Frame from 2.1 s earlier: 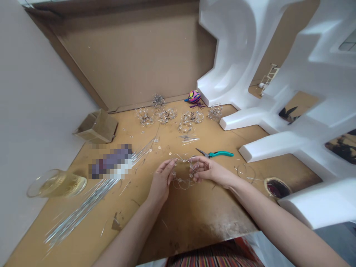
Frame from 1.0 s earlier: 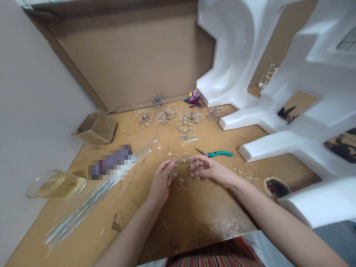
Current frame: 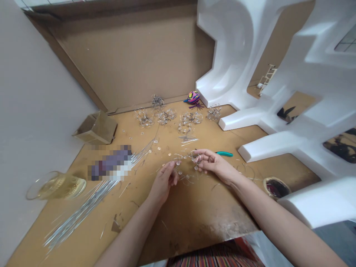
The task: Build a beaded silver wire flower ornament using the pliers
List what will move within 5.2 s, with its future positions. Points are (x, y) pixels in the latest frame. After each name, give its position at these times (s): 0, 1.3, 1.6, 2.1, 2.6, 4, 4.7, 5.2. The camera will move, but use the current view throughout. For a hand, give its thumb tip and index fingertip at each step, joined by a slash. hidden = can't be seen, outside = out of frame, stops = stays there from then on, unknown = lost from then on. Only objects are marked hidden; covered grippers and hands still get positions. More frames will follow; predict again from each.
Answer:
beaded silver wire flower ring: (187, 167) (191, 162) (192, 165) (189, 170) (185, 170) (198, 182) (188, 178) (188, 186)
left hand: (174, 162)/(181, 164) (181, 170)/(178, 162) (178, 173)/(180, 164) (195, 187)/(182, 157) (190, 181)/(178, 159) (205, 200)/(193, 163) (194, 190)/(182, 160) (201, 204)/(175, 165)
right hand: (198, 165)/(194, 154) (201, 160)/(203, 161) (207, 162)/(205, 168) (203, 168)/(199, 175) (208, 171)/(194, 174) (196, 160)/(196, 158) (189, 191)/(189, 158) (191, 219)/(188, 163)

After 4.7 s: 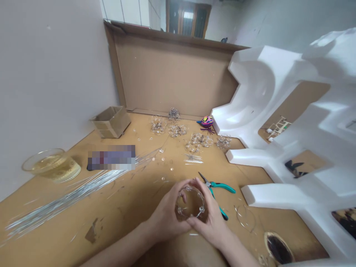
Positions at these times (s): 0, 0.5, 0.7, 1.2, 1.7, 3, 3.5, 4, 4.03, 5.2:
beaded silver wire flower ring: (190, 203) (190, 212) (189, 211) (191, 211) (196, 202) (197, 209) (196, 208) (195, 211) (195, 212) (189, 204)
left hand: (193, 219)/(190, 181) (201, 240)/(184, 184) (197, 242)/(183, 183) (182, 220)/(188, 186) (198, 237)/(190, 181) (200, 223)/(191, 190) (201, 223)/(189, 189) (202, 234)/(189, 192) (202, 235)/(190, 193) (197, 219)/(184, 182)
right hand: (188, 219)/(196, 181) (184, 256)/(195, 187) (187, 256)/(197, 183) (180, 232)/(197, 183) (189, 218)/(195, 182) (210, 187)/(199, 192) (208, 185)/(199, 189) (203, 191)/(195, 181) (202, 192)/(195, 181) (195, 227)/(204, 184)

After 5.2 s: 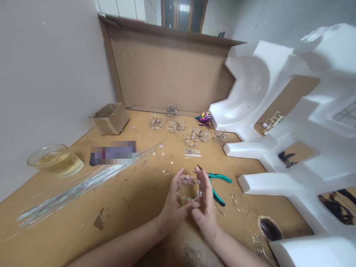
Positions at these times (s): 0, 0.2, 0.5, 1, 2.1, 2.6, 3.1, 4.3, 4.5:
left hand: (196, 204)/(183, 172) (197, 205)/(184, 175) (197, 206)/(180, 170) (193, 201)/(185, 166) (180, 183)/(178, 180) (174, 174)/(164, 184) (184, 189)/(173, 201) (190, 174)/(190, 180) (197, 171)/(192, 174)
right hand: (195, 208)/(203, 173) (185, 205)/(202, 174) (181, 203)/(202, 171) (183, 198)/(196, 166) (214, 191)/(210, 192) (236, 191)/(238, 201) (197, 156)/(197, 157) (200, 177)/(197, 179) (197, 173)/(194, 173)

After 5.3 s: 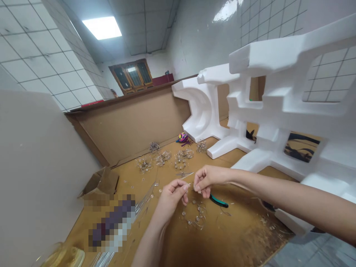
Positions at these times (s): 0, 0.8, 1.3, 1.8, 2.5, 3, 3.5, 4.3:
teal-handled needle-nose pliers: (212, 197) (205, 189) (204, 188) (207, 182) (212, 171) (210, 173) (215, 176) (219, 168)
short silver wire piece: (190, 185) (189, 184) (186, 182) (184, 181) (189, 184) (190, 186) (192, 187) (189, 178)
left hand: (190, 185)/(188, 188) (192, 181)/(190, 185) (192, 183)/(192, 187) (182, 178)/(184, 182) (188, 181)/(185, 187) (189, 183)/(182, 189) (194, 184)/(192, 188) (187, 183)/(184, 190)
right hand: (195, 192)/(195, 190) (214, 204)/(207, 184) (214, 192)/(210, 186) unknown

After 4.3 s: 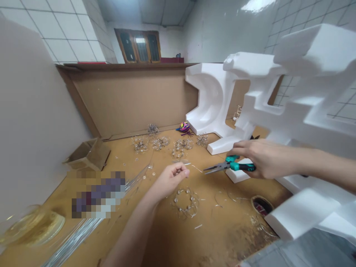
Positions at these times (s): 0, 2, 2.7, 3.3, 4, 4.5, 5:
beaded silver wire flower ring: (185, 202) (185, 202) (185, 202) (185, 202) (185, 202) (186, 204) (191, 211)
teal-handled needle-nose pliers: (230, 164) (217, 174) (217, 179) (208, 183) (218, 184) stops
short silver wire piece: (195, 168) (190, 178) (183, 165) (183, 175) (184, 187) hidden hidden
left hand: (192, 171)/(186, 179) (194, 171)/(188, 179) (185, 165)/(181, 172) (186, 184)/(181, 192) (181, 187)/(180, 193) (177, 201)/(176, 194) (182, 203)/(186, 197)
right hand: (244, 168)/(232, 161) (233, 173)/(223, 172) (222, 188)/(223, 182) (209, 190)/(209, 180) (182, 185)/(185, 188) (188, 181)/(190, 182) (193, 179)/(194, 180)

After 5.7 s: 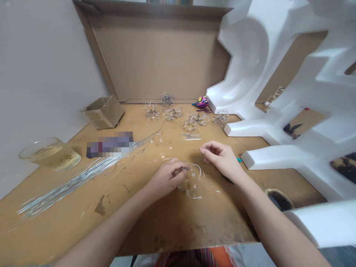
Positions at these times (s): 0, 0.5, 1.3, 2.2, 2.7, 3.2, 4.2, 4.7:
short silver wire piece: hidden (198, 160) (192, 167) (190, 174) (190, 174) (191, 174) hidden hidden
left hand: (186, 170)/(191, 171) (185, 171)/(191, 171) (185, 177)/(190, 177) (184, 178)/(186, 179) (186, 177)/(187, 179) (186, 177)/(188, 180) (185, 178)/(188, 178) (190, 176)/(196, 176)
right hand: (201, 150)/(202, 152) (200, 158)/(200, 161) (199, 170)/(194, 173) (190, 174)/(193, 177) (205, 157)/(199, 148) (198, 170)/(195, 173) (195, 173)/(189, 175) (193, 167)/(193, 170)

